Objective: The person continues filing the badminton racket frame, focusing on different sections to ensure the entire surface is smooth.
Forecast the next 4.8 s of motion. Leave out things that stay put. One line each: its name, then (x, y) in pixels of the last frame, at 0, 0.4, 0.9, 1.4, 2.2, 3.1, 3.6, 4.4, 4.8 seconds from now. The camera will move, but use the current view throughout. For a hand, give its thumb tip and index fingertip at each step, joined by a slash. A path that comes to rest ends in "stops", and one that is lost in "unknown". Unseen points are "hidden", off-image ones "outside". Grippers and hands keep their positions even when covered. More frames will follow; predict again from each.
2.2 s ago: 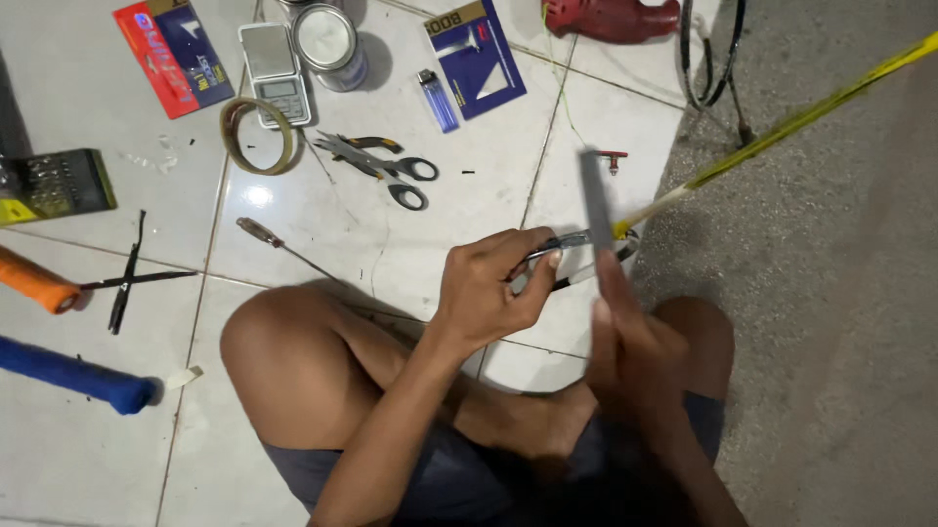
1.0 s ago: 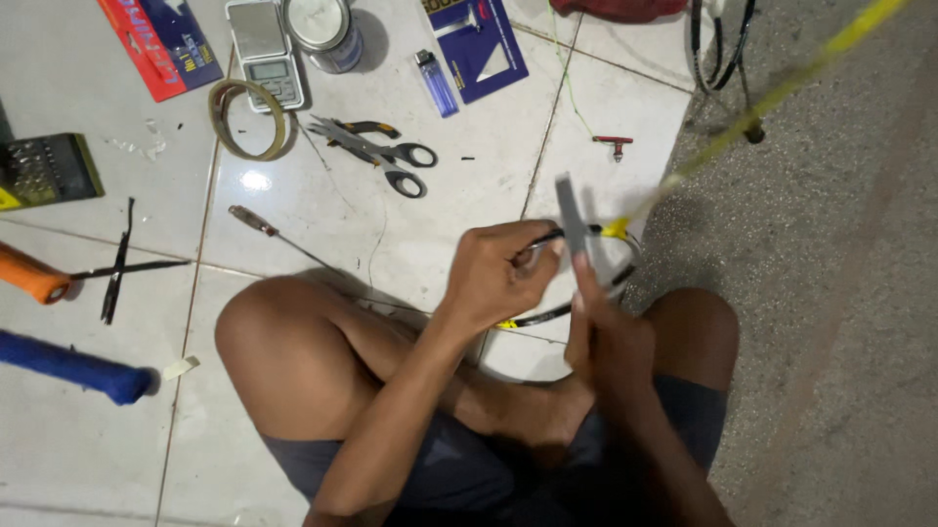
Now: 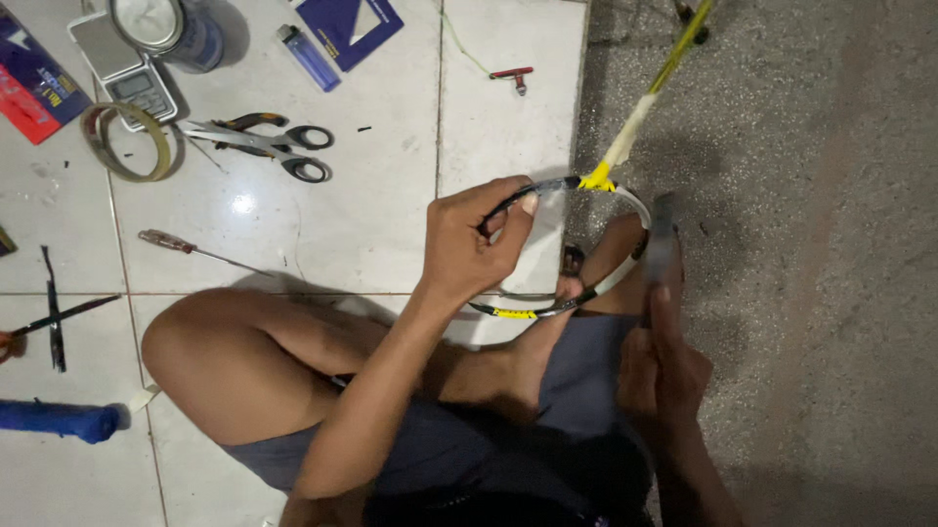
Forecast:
yellow and black badminton racket frame: (598, 179) (615, 180) (598, 173) (599, 175) (603, 191) (618, 204) (618, 213) (617, 215) (615, 220)
flat metal file with blue handle: (661, 278) (649, 276) (584, 255) (550, 154) (561, 190) (563, 191) (592, 264) (584, 257) (636, 207)
left hand: (529, 201)/(534, 190) (551, 199)/(557, 192) (538, 194)/(547, 185) (543, 197)/(546, 193) (544, 217)/(545, 213) (554, 236)/(558, 224) (557, 239)/(554, 227) (553, 238)/(551, 236) (553, 243)/(552, 236)
right hand: (649, 336)/(661, 295) (643, 337)/(658, 297) (590, 305)/(589, 259) (572, 215)/(554, 159) (568, 255)/(567, 200) (579, 270)/(574, 203) (599, 333)/(594, 274) (593, 323)/(579, 259) (624, 288)/(623, 235)

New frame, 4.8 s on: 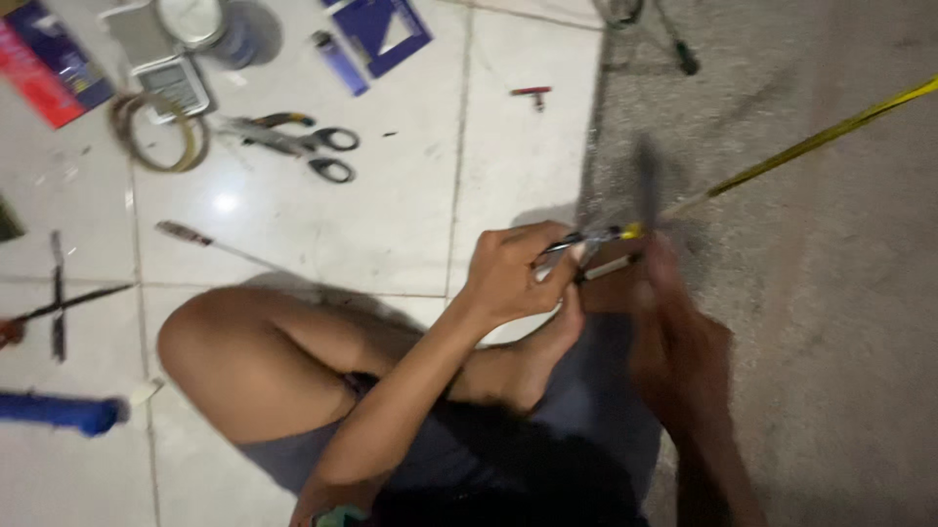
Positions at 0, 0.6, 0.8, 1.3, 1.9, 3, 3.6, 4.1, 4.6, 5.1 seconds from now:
yellow and black badminton racket frame: (630, 231) (636, 239) (629, 234) (631, 232) (621, 224) (630, 238) (636, 243) (625, 235) (622, 225) (614, 206)
flat metal file with blue handle: (651, 220) (584, 201) (648, 231) (593, 235) (596, 290) (595, 238) (602, 273) (591, 249) (589, 253) (577, 255)
left hand: (572, 251)/(569, 243) (574, 256)/(567, 261) (573, 258)/(572, 246) (570, 255)/(568, 254) (566, 245)/(559, 250) (563, 257)/(561, 255) (572, 258)/(568, 260) (565, 252)/(560, 256) (560, 242)/(557, 252) (554, 225)/(549, 235)
right hand: (637, 294)/(637, 245) (596, 272)/(592, 214) (645, 324)/(634, 281) (611, 303)/(598, 245) (606, 355)/(603, 301) (597, 310)/(596, 248) (613, 349)/(604, 282) (600, 328)/(595, 266) (592, 316)/(589, 258) (582, 306)/(578, 257)

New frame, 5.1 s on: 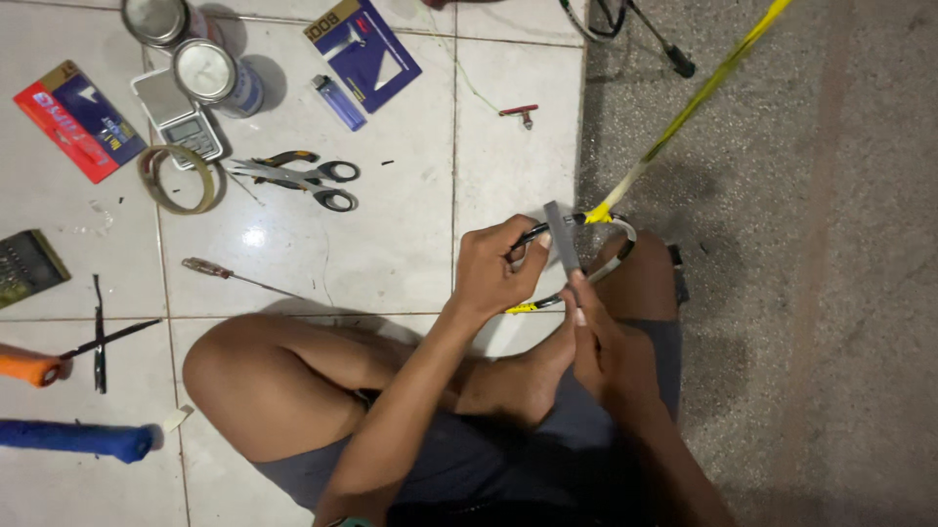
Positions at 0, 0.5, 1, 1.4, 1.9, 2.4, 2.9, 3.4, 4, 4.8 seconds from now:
yellow and black badminton racket frame: (599, 214) (606, 223) (618, 239) (616, 257) (639, 261) (629, 257) (633, 254) (624, 259) (626, 263) (633, 266)
flat metal file with blue handle: (572, 263) (582, 226) (590, 276) (641, 279) (590, 223) (603, 300) (629, 310) (569, 235) (588, 259) (595, 306)
left hand: (544, 236)/(540, 246) (551, 246)/(546, 254) (561, 268)/(556, 268) (567, 281)/(564, 267) (568, 285)/(557, 293) (568, 278)/(557, 283) (564, 275)/(558, 274) (565, 284)/(557, 290) (568, 282)/(556, 292) (573, 290)/(563, 292)
right hand: (580, 313)/(572, 265) (604, 309)/(599, 254) (605, 352)/(593, 290) (640, 357)/(645, 288) (605, 302)/(596, 239) (614, 379)/(610, 319) (640, 389)/(640, 322) (590, 310)/(583, 245) (606, 336)/(594, 270) (606, 380)/(605, 310)

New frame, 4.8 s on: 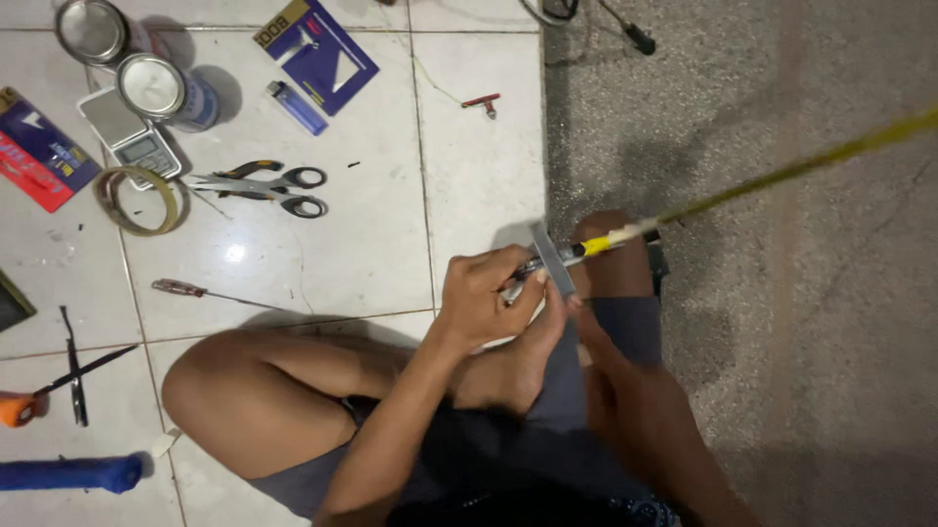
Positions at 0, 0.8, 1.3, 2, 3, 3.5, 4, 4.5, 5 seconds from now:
yellow and black badminton racket frame: (596, 244) (595, 243) (595, 251) (593, 244) (584, 230) (589, 234) (567, 133) (552, 168) (556, 135)
flat metal file with blue handle: (566, 287) (565, 288) (567, 277) (559, 252) (558, 282) (729, 200) (728, 84) (689, 90) (662, 89)
left hand: (541, 273)/(531, 276) (541, 270)/(531, 276) (538, 270)/(531, 276) (538, 269)/(531, 274) (528, 255)/(522, 264) (522, 267)/(511, 269) (478, 220)/(473, 223) (423, 217)/(445, 241) (383, 298)/(364, 287)
right hand: (583, 359)/(576, 290) (584, 352)/(573, 292) (580, 344)/(571, 282) (577, 329)/(570, 271) (578, 343)/(567, 286) (661, 294)/(723, 196) (657, 136)/(636, 168) (612, 139)/(622, 192) (617, 125)/(607, 133)

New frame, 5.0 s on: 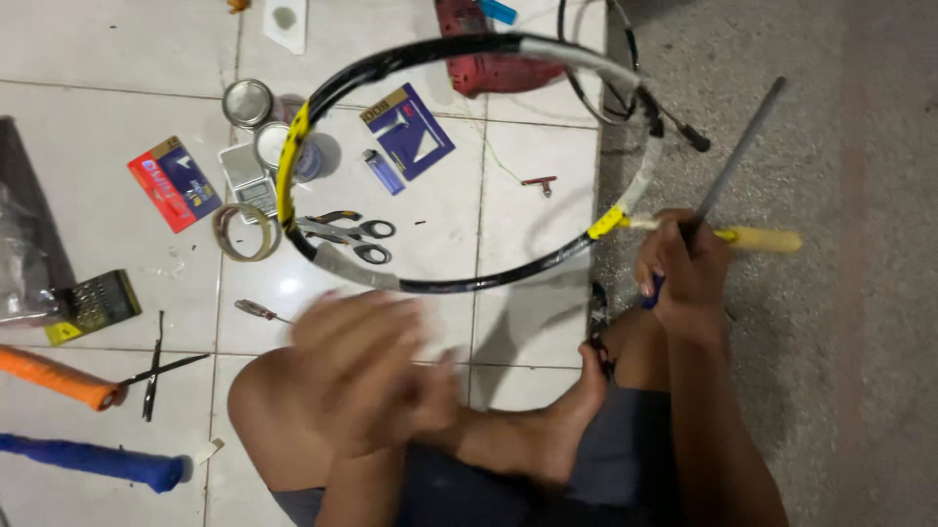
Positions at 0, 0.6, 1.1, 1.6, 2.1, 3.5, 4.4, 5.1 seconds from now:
yellow and black badminton racket frame: (610, 221) (653, 207) (634, 228) (622, 235) (623, 218) (613, 241) (607, 179) (595, 169)
flat metal file with blue handle: (712, 193) (733, 224) (691, 244) (658, 249) (657, 264) (679, 228) (638, 279) (594, 248)
left hand: (448, 342)/(434, 330) (342, 218)/(313, 182) (613, 284)/(618, 246) (586, 248)/(586, 248) (585, 240)/(586, 239) (606, 229)/(609, 212) (540, 127)/(512, 158) (534, 123)/(510, 153)
right hand: (667, 219)/(657, 224) (704, 230)/(691, 247) (670, 251)/(664, 267) (644, 255)/(641, 271) (668, 301)/(672, 264) (654, 246)/(655, 271) (649, 323)/(647, 295) (614, 283)/(600, 252)

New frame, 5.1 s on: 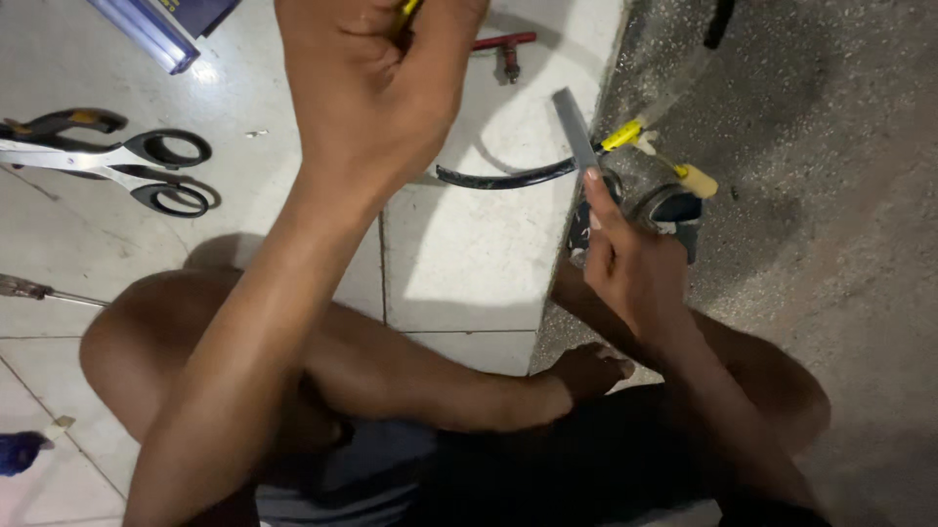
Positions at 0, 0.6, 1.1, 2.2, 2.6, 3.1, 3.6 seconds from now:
yellow and black badminton racket frame: (623, 136) (621, 133) (619, 131) (632, 138) (638, 144) (646, 150) (638, 165)
flat metal file with blue handle: (586, 161) (613, 216) (594, 172) (583, 184) (587, 186) (577, 147) (582, 185)
right hand: (604, 223)/(595, 173) (624, 270)/(619, 233) (605, 231)/(603, 205) (609, 240)/(595, 196) (615, 249)/(599, 202) (605, 213)/(590, 168) (600, 244)/(593, 202)

